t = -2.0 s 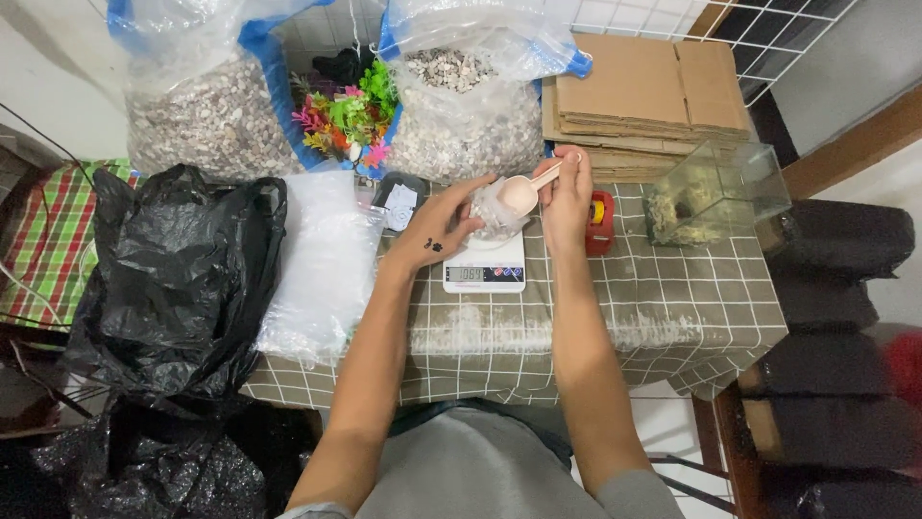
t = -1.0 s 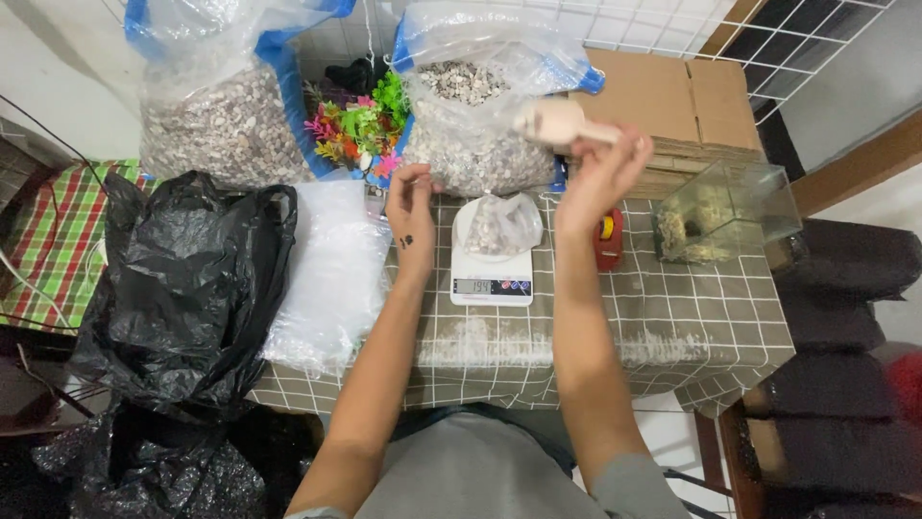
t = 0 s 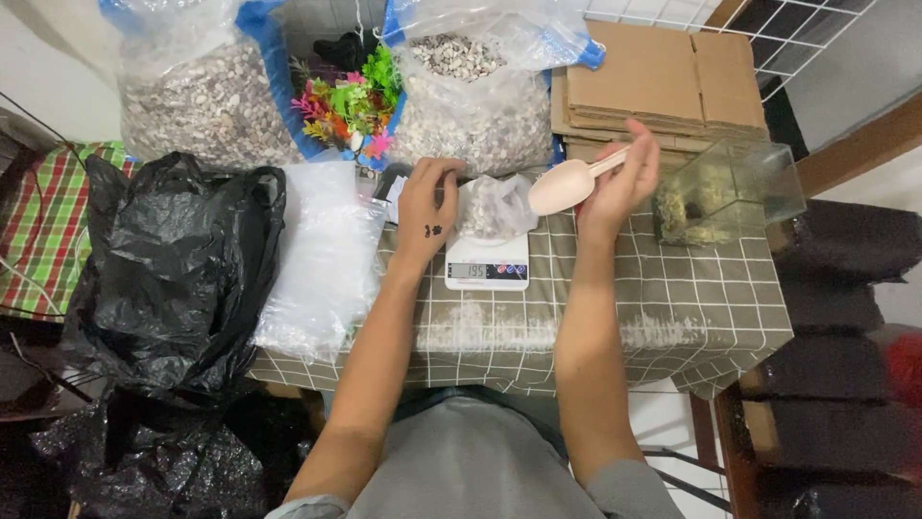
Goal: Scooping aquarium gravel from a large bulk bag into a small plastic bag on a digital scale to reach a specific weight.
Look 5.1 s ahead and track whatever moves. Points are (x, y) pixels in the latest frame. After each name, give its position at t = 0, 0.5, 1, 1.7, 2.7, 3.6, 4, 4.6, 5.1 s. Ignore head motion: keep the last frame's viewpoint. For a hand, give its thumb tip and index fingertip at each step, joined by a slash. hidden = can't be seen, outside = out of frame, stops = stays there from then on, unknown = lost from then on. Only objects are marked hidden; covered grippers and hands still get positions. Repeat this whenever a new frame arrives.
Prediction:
pale pink plastic scoop: (573, 180) (538, 188) (539, 187) (569, 171) (569, 176) (534, 192) (537, 187) (549, 182) (538, 61)
left hand: (449, 175)/(467, 166) (485, 224)/(499, 184) (501, 222)/(503, 166) (461, 193)/(485, 178) (465, 188)/(488, 175) (499, 243)/(506, 173) (502, 216)/(507, 169) (500, 221)/(507, 185) (439, 157)/(445, 140)
right hand: (646, 140)/(632, 125) (579, 143)/(557, 144) (579, 144)/(562, 152) (639, 149)/(616, 150) (648, 152)/(622, 145) (589, 149)/(562, 155) (595, 151)/(570, 154) (614, 150)/(591, 155) (575, 74)/(566, 65)

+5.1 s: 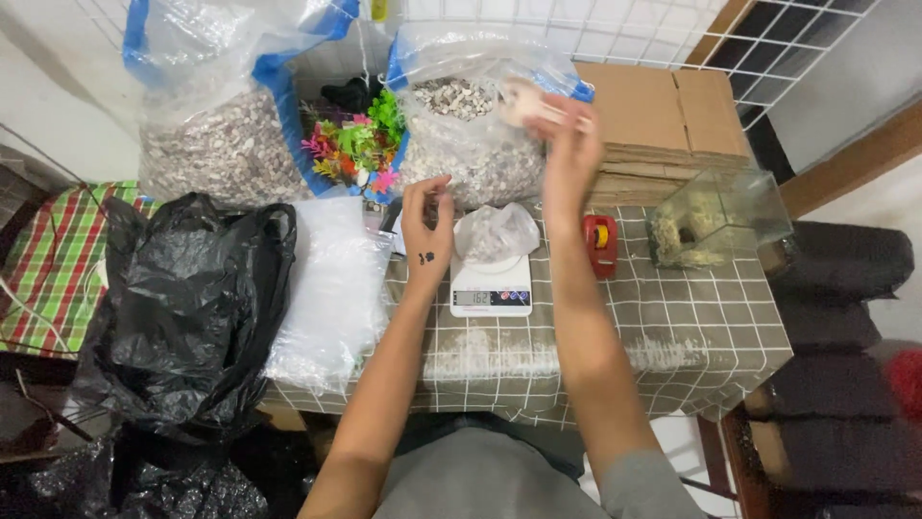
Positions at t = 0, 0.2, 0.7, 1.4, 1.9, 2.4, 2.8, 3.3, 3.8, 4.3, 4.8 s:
pale pink plastic scoop: (533, 105) (510, 98) (566, 205) (541, 216) (544, 221) (567, 171) (512, 120) (570, 210) (554, 219) (546, 217) (532, 216)
small clear plastic bag of gravel: (494, 235) (494, 235) (494, 235) (509, 237) (514, 236) (497, 239) stops
left hand: (444, 194)/(449, 179) (438, 192)/(441, 175) (464, 203)/(474, 191) (490, 237)/(499, 212) (497, 241)/(524, 204) (442, 185)/(472, 164) (446, 189)/(456, 161) (442, 188)/(461, 161) (494, 197)/(499, 201) (475, 214)/(481, 200) (480, 221)/(488, 211)
right hand: (568, 116)/(559, 108) (528, 111)/(519, 101) (635, 187)/(624, 181) (587, 184)/(569, 188) (592, 194)/(578, 197) (638, 160)/(621, 159) (539, 127)/(531, 117) (650, 180)/(621, 178) (615, 172)/(592, 179) (588, 175)/(575, 184) (572, 174)/(559, 185)

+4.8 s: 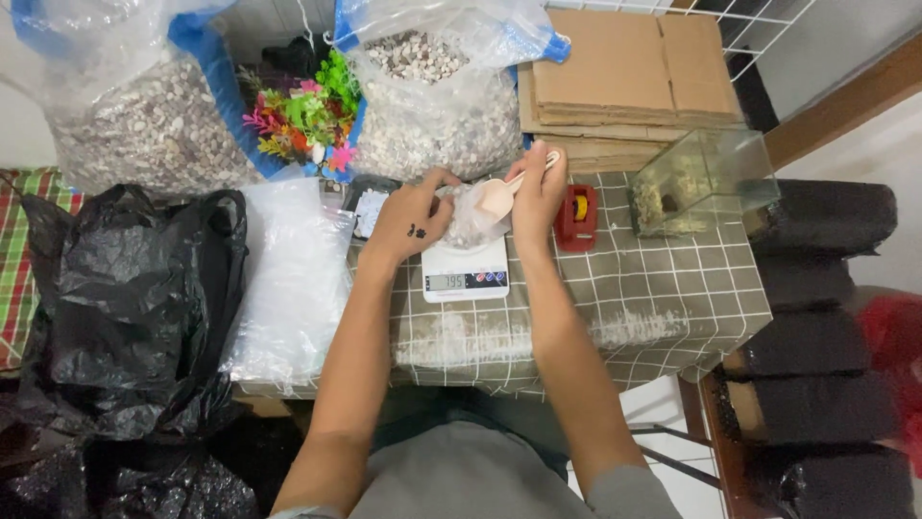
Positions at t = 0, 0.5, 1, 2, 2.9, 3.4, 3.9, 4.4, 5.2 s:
pale pink plastic scoop: (503, 193) (531, 186) (547, 177) (552, 119) (554, 126) (559, 137) (546, 143) (561, 149) (554, 151)
small clear plastic bag of gravel: (470, 216) (464, 216) (464, 216) (481, 219) (462, 209) (462, 209) (472, 203) (494, 224) (454, 196)
left hand: (446, 201)/(455, 189) (418, 164)/(423, 178) (402, 153)/(402, 184) (506, 227)/(504, 212) (408, 163)/(425, 149) (434, 172)/(448, 167) (475, 184)/(474, 190) (450, 179)/(452, 163) (476, 192)/(465, 176)
right hand: (544, 145)/(531, 157) (595, 144)/(573, 150) (620, 145)/(600, 150) (607, 126)/(590, 119) (628, 131)/(604, 121) (641, 131)/(613, 123) (629, 126)/(603, 123) (644, 132)/(617, 129) (636, 131)/(609, 127)

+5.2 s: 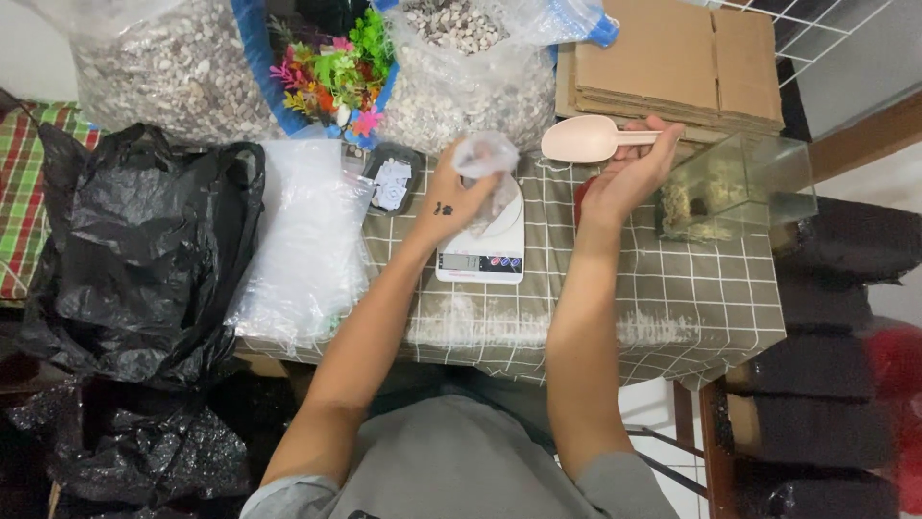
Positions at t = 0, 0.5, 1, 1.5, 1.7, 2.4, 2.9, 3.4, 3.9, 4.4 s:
pale pink plastic scoop: (594, 138) (600, 139) (603, 139) (600, 111) (580, 69) (512, 27) (529, 13) (575, 113) (564, 134) (571, 94)
left hand: (507, 171)/(497, 154) (500, 192)/(486, 149) (432, 126)/(424, 106) (424, 117)/(421, 94) (447, 108)/(457, 86) (456, 56)/(470, 55) (451, 59)/(466, 57) (448, 65)/(463, 57) (443, 69)/(459, 62) (420, 86)/(433, 74)
right hand: (685, 127)/(655, 120) (687, 131)/(660, 122) (691, 131)/(665, 123) (679, 124)/(656, 111) (655, 73)/(639, 63) (565, 21)/(551, 22) (598, 21)/(583, 15) (675, 112)/(648, 104) (654, 137)/(633, 113) (610, 115)/(610, 101)

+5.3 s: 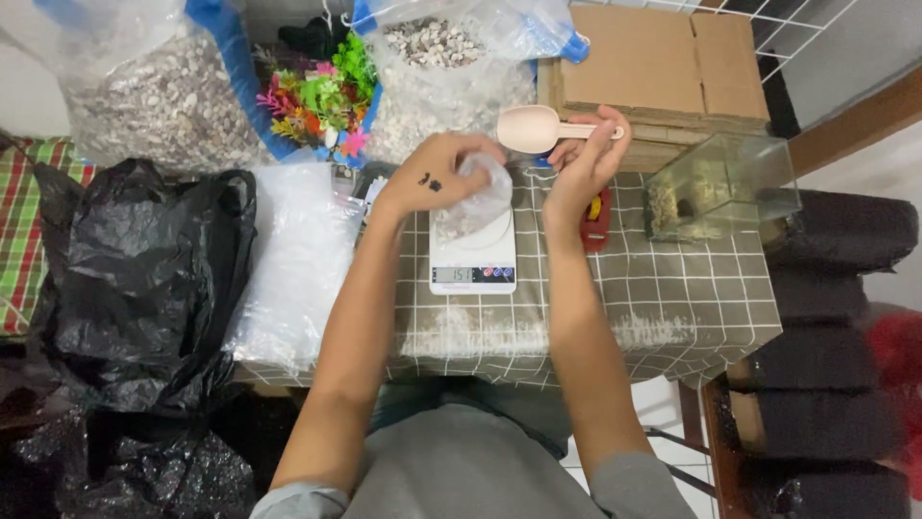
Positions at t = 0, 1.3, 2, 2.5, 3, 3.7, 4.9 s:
pale pink plastic scoop: (543, 130) (544, 158) (534, 161) (534, 158) (538, 159) (555, 143) (580, 153)
small clear plastic bag of gravel: (473, 198) (470, 197) (480, 197) (490, 201) (493, 201) (487, 200) (480, 203)
left hand: (483, 174)/(500, 160) (441, 129)/(472, 155) (459, 140)/(501, 153) (497, 136)/(512, 142) (495, 141)/(505, 150) (429, 100)/(461, 113) (488, 169)/(479, 166)
right hand: (616, 129)/(607, 114) (603, 123)/(596, 105) (579, 121)/(574, 100) (574, 119)/(556, 109) (586, 121)/(558, 115) (618, 121)/(597, 116) (662, 163)/(637, 152)

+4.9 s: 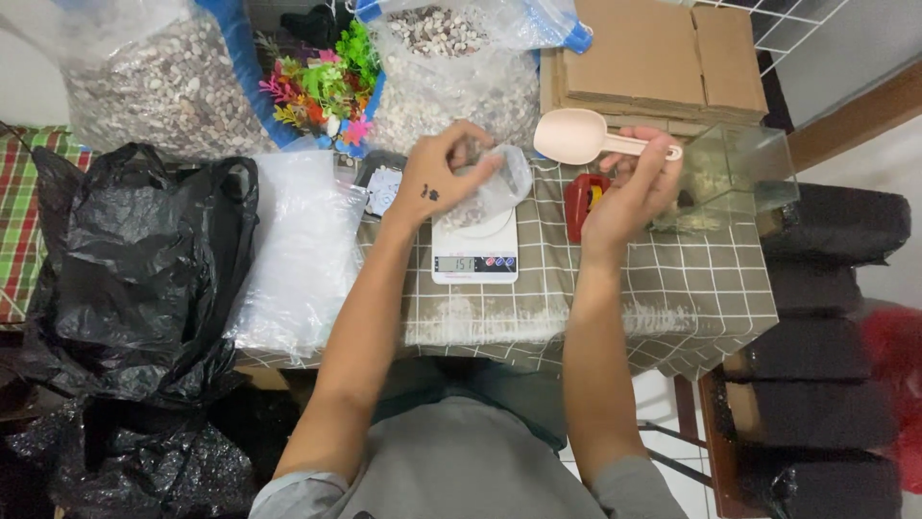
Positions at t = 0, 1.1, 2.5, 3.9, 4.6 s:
pale pink plastic scoop: (585, 138) (531, 157) (539, 148) (558, 95) (551, 110)
small clear plastic bag of gravel: (484, 189) (482, 184) (463, 188) (473, 183) (473, 183)
left hand: (492, 156)/(483, 153) (460, 137)/(489, 151) (468, 128)/(476, 132) (405, 99)/(428, 107) (467, 137)/(471, 144)
right hand: (667, 147)/(641, 137) (579, 134)/(569, 132) (607, 138)/(591, 131) (627, 103)/(611, 91) (626, 99)/(603, 91)

